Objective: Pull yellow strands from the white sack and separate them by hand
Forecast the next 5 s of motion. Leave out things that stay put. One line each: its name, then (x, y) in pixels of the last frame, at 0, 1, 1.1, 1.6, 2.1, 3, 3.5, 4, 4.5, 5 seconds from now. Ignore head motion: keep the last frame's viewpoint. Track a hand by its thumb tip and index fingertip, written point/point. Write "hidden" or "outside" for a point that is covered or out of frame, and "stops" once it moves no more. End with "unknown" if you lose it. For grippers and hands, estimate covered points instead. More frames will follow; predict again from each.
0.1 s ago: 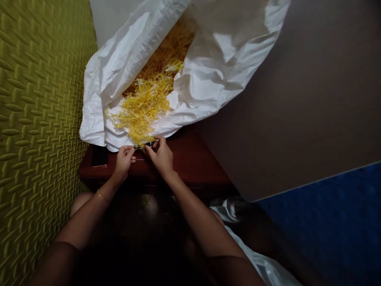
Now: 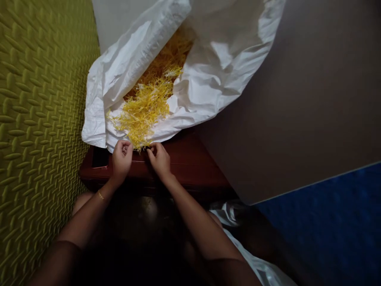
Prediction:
small tangled bunch of yellow strands: (138, 147) (140, 165) (144, 167) (152, 169) (152, 167) (149, 166) (150, 164) (149, 165) (150, 167) (145, 165)
left hand: (131, 145)/(130, 146) (146, 168)/(146, 170) (151, 171)/(151, 169) (150, 160)/(150, 160) (147, 163)/(149, 163) (150, 164)/(151, 164) (150, 160)/(149, 160) (151, 160)/(149, 161) (152, 162)/(150, 163) (147, 157)/(145, 158)
right hand: (149, 148)/(150, 146) (153, 124)/(152, 111) (159, 138)/(156, 128) (155, 161)/(151, 159) (161, 162)/(163, 164) (154, 162)/(152, 162) (155, 158)/(155, 148) (158, 155)/(156, 155) (151, 159)/(149, 159) (183, 159)/(181, 157)

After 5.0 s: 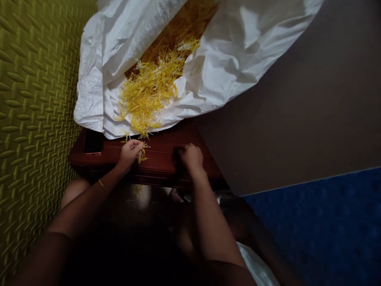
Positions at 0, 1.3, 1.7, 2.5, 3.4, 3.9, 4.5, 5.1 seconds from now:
right hand: (179, 148)/(177, 147) (149, 148)/(146, 148) (149, 147)/(148, 148) (148, 149)/(145, 145) (149, 147)/(143, 146) (149, 148)/(147, 143) (145, 146)/(144, 145) (146, 146)/(145, 148)

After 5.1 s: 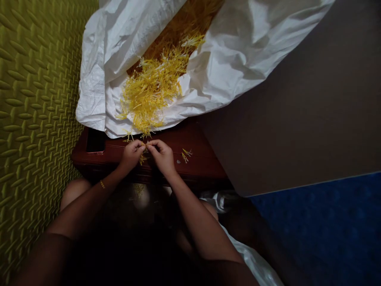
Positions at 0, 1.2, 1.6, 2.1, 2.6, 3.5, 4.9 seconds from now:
left hand: (145, 147)/(146, 149) (143, 148)/(144, 152) (148, 147)/(145, 149) (136, 140)/(135, 143) (145, 145)/(143, 148) (147, 149)/(146, 147) (148, 149)/(147, 151)
right hand: (148, 145)/(147, 147) (147, 146)/(148, 145) (157, 141)/(158, 142) (187, 146)/(186, 146) (146, 150)/(142, 143) (150, 147)/(145, 140) (151, 146)/(149, 148)

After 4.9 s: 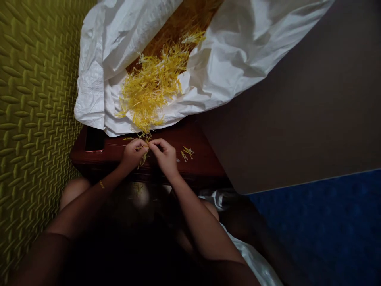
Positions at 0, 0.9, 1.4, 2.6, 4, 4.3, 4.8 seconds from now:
small tangled bunch of yellow strands: (144, 154) (143, 149) (149, 148) (151, 154) (152, 157) (149, 156) (147, 153)
left hand: (148, 148)/(147, 150) (142, 143)/(140, 142) (148, 149)/(147, 148) (153, 153)/(151, 147) (155, 151)/(153, 152) (154, 149)/(151, 149) (152, 146)/(150, 148)
right hand: (150, 145)/(149, 146) (189, 141)/(187, 141) (159, 142)/(155, 137) (153, 146)/(151, 146) (156, 145)/(151, 143) (157, 144)/(153, 142) (154, 146)/(151, 143)

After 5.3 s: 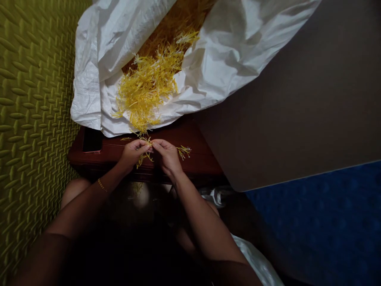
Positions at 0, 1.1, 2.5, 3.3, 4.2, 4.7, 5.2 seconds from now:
small tangled bunch of yellow strands: (145, 153) (147, 155) (149, 152) (149, 150) (152, 157) (151, 155) (150, 155)
left hand: (152, 147)/(150, 148) (153, 145)/(152, 147) (147, 145)/(151, 148) (147, 145)/(143, 147) (156, 155)/(150, 153) (150, 150)/(150, 152) (149, 148)/(148, 151)
right hand: (153, 143)/(152, 143) (167, 135)/(165, 136) (156, 144)/(153, 141) (160, 143)/(156, 142) (154, 145)/(153, 143) (155, 145)/(154, 144) (154, 144)/(151, 145)

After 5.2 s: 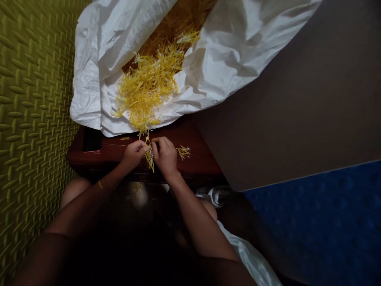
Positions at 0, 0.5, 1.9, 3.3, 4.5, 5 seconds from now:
small tangled bunch of yellow strands: (149, 155) (144, 154) (144, 155) (139, 153) (147, 153) (147, 153)
left hand: (149, 147)/(148, 151) (148, 149)/(144, 153) (149, 147)/(148, 150) (144, 144)/(142, 146) (147, 146)/(144, 146) (147, 146)/(146, 146)
right hand: (154, 143)/(150, 145) (150, 144)/(149, 144) (153, 144)/(149, 142) (178, 136)/(176, 134) (158, 144)/(154, 140) (150, 147)/(147, 142)

